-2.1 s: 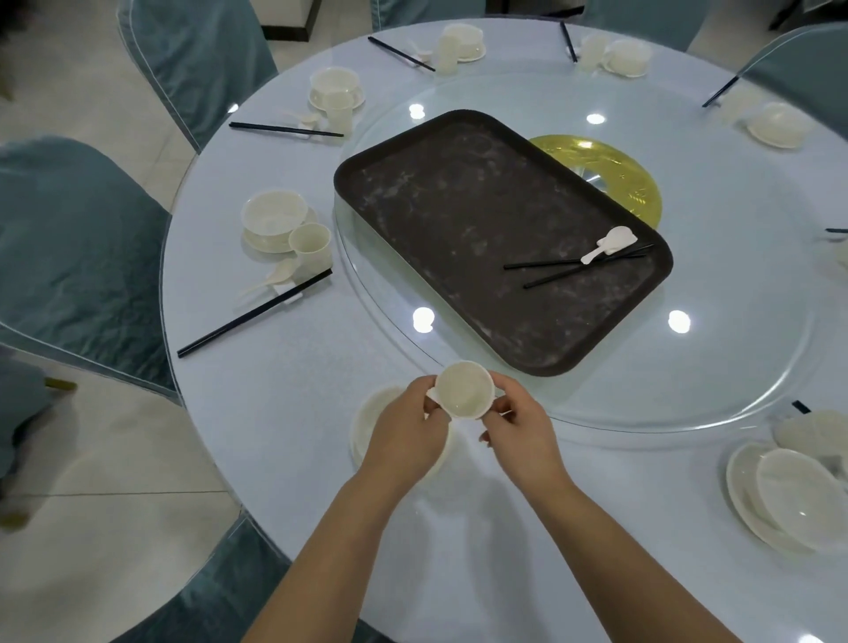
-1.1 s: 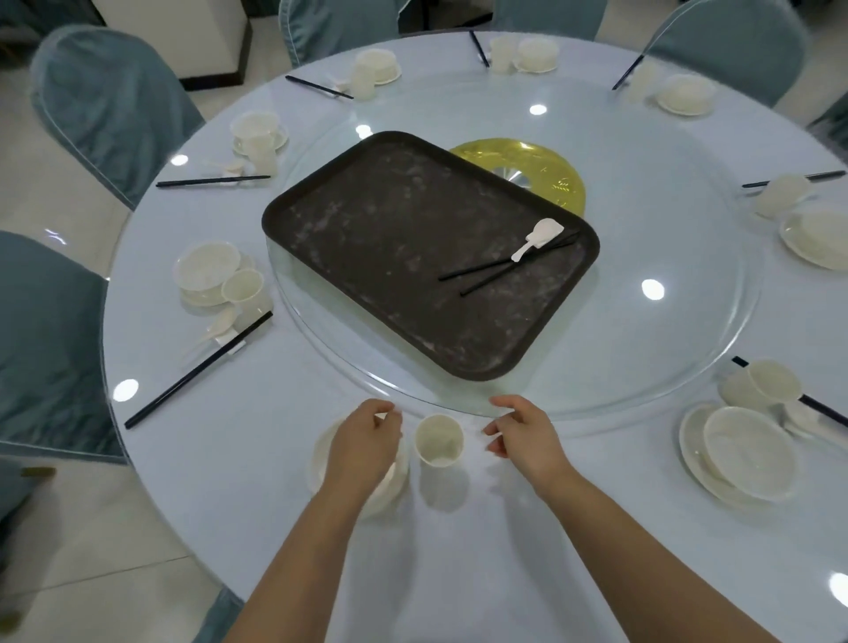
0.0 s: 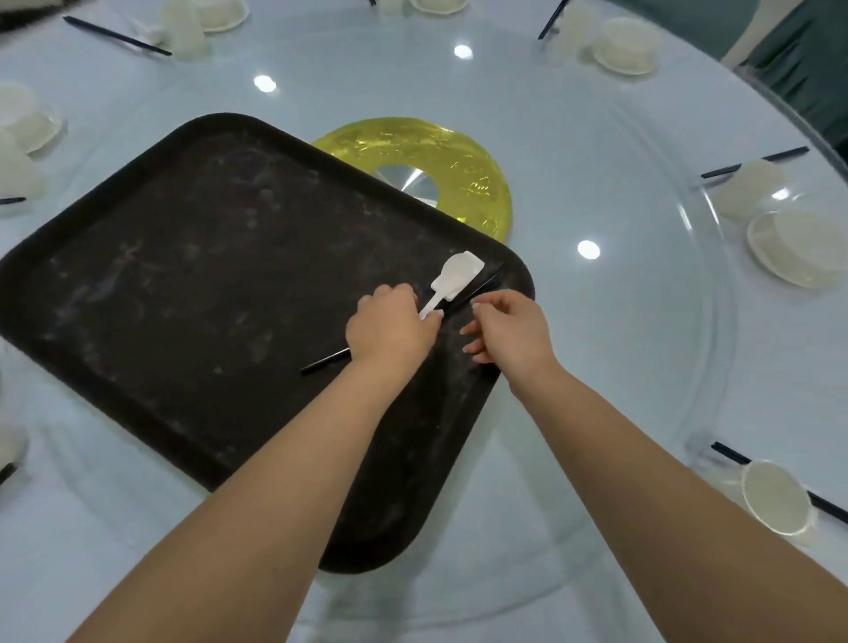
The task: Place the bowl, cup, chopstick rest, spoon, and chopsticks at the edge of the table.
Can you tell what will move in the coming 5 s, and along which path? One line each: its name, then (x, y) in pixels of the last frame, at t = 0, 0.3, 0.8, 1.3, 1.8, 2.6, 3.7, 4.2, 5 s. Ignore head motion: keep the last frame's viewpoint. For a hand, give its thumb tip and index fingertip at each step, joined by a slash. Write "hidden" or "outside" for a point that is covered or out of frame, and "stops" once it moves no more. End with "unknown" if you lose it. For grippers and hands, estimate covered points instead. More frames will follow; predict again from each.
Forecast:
white soup spoon: (448, 284) (437, 265) (386, 273) (334, 394) outside outside outside outside outside
white chopstick rest: (461, 273) (457, 275) (446, 281) (410, 381) outside outside outside stops
left hand: (436, 306)/(411, 299) (421, 284)/(410, 298) (382, 307)/(386, 323) (327, 455)/(335, 475) outside outside outside outside outside
right hand: (483, 302)/(473, 299) (477, 270)/(482, 255) (446, 277)/(473, 261) (441, 359)/(433, 343) outside outside outside outside outside

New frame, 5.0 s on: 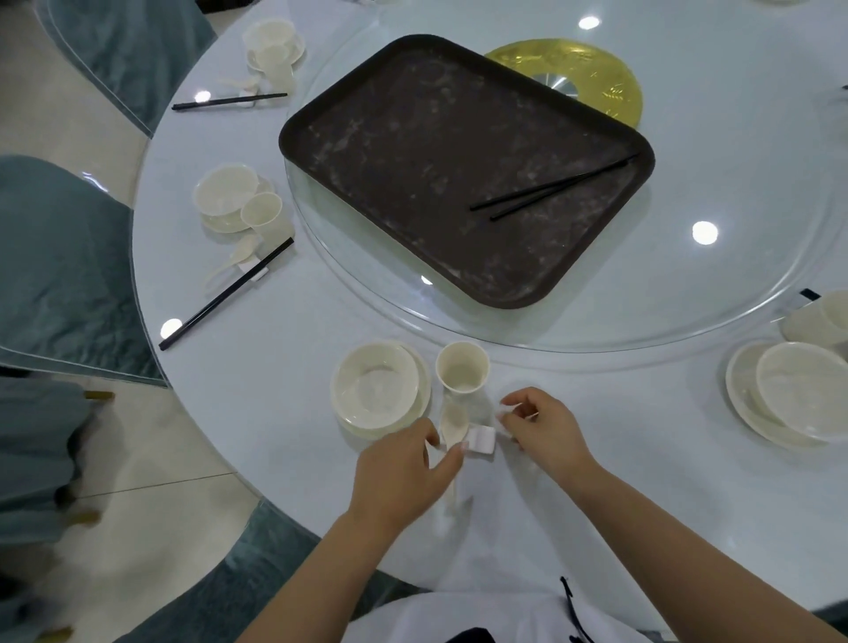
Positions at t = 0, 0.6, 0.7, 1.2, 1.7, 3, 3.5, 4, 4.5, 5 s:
pair of black chopsticks: (553, 188) (553, 188) (553, 188) (561, 183) (566, 186) (524, 377) (531, 399) (509, 454) (497, 471) (492, 465)
left hand: (465, 443)/(436, 445) (512, 243)/(500, 258) (515, 226)/(506, 225) (516, 205)/(496, 206) (520, 215)/(511, 225) (515, 464)/(523, 466) (527, 476)/(527, 480) (504, 482)/(483, 465) (496, 498)/(481, 500) (476, 505)/(471, 518)
right hand: (501, 414)/(502, 406) (574, 302)/(568, 296) (574, 292)/(569, 287) (586, 283)/(579, 274) (574, 266)/(561, 262) (513, 387)/(509, 377) (517, 406)/(513, 411) (501, 455)/(499, 468) (492, 478)/(496, 496) (484, 483)/(492, 489)

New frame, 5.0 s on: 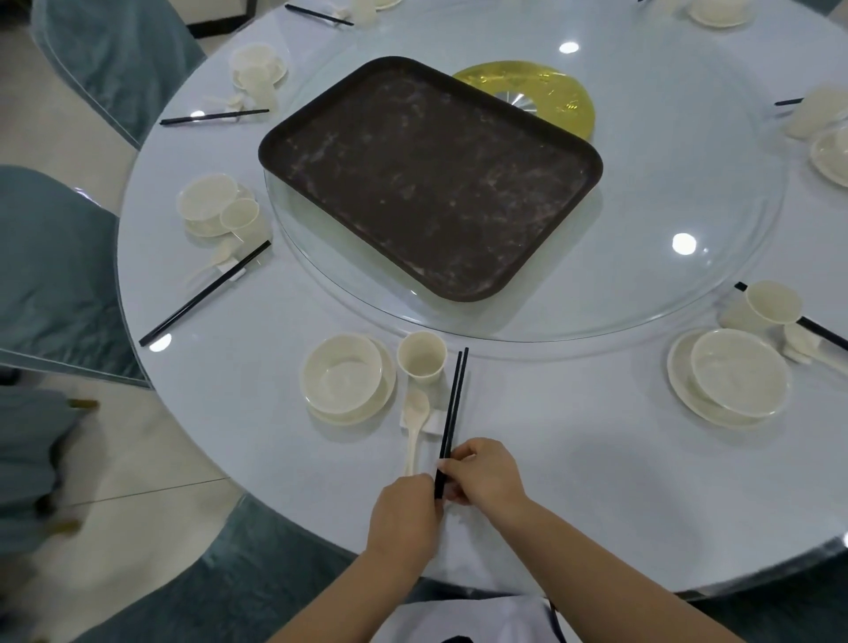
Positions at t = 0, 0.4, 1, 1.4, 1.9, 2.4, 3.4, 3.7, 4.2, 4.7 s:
left hand: (435, 483)/(431, 497) (431, 485)/(428, 496) (437, 502)/(432, 492) (433, 552)/(432, 476) (421, 555)/(427, 470) (430, 548)/(428, 470) (434, 545)/(425, 468) (436, 544)/(425, 468) (434, 547)/(417, 474) (436, 544)/(419, 472)

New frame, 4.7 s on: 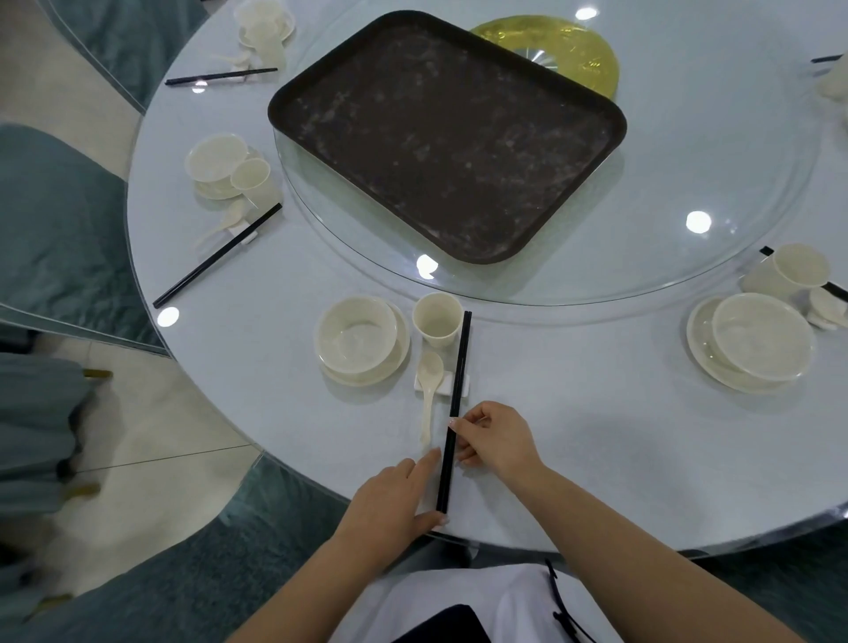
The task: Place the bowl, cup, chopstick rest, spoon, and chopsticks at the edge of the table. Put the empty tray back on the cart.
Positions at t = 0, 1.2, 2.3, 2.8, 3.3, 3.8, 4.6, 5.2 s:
pair of black chopsticks: (454, 411) (458, 387) (458, 387) (458, 387) (458, 387) (458, 387) hidden hidden
dark brown serving tray: (447, 131) (447, 131) (429, 120) (437, 103) (529, 48) outside outside hidden
left hand: (450, 501)/(433, 432) (452, 402)/(451, 389) (377, 181)/(367, 192) (369, 174)/(369, 159) (426, 129)/(423, 98) (651, 163)/(669, 129) outside outside
right hand: (450, 419)/(460, 430) (482, 374)/(494, 399) (538, 202)/(537, 222) (551, 188)/(559, 181) (682, 182)/(685, 155) outside outside unknown

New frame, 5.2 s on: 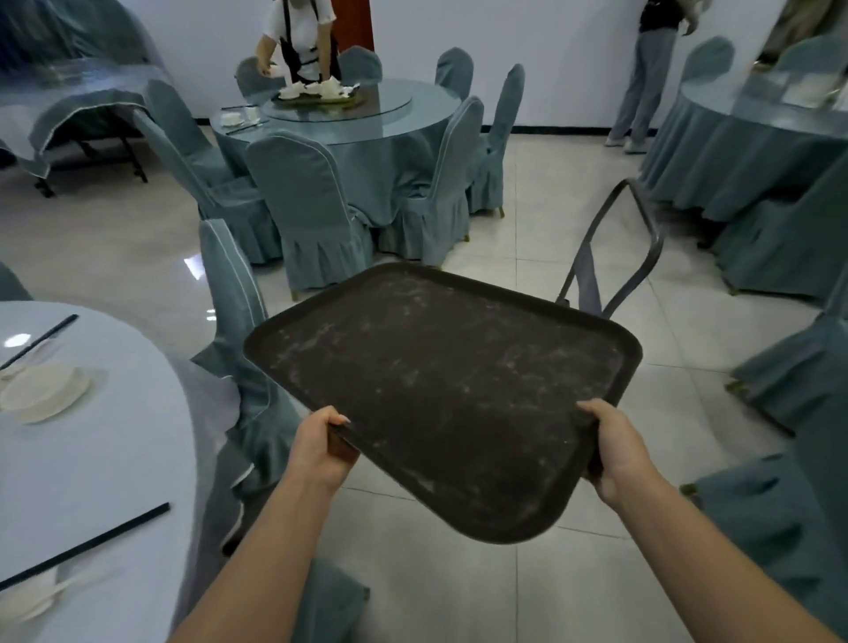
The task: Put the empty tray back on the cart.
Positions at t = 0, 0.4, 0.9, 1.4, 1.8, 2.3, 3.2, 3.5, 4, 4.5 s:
dark brown serving tray: (447, 387) (472, 297) (468, 223) (485, 269) (484, 312) (487, 316) (490, 321) (494, 333) stops
left hand: (345, 429)/(333, 422) (387, 345)/(388, 332) (414, 253)/(425, 258) (448, 312)/(452, 304) (450, 343)/(454, 335) (454, 345)/(459, 340) (456, 353)/(460, 344) (455, 369)/(457, 359) (454, 374)/(456, 365) (458, 366)/(457, 360)
right hand: (574, 407)/(564, 407) (562, 349)/(559, 345) (506, 285)/(509, 276) (504, 312)/(506, 306) (496, 345)/(498, 340) (498, 350)/(501, 344) (500, 365)/(500, 364) (498, 379)/(498, 380) (496, 385)/(494, 386) (505, 386)/(499, 390)

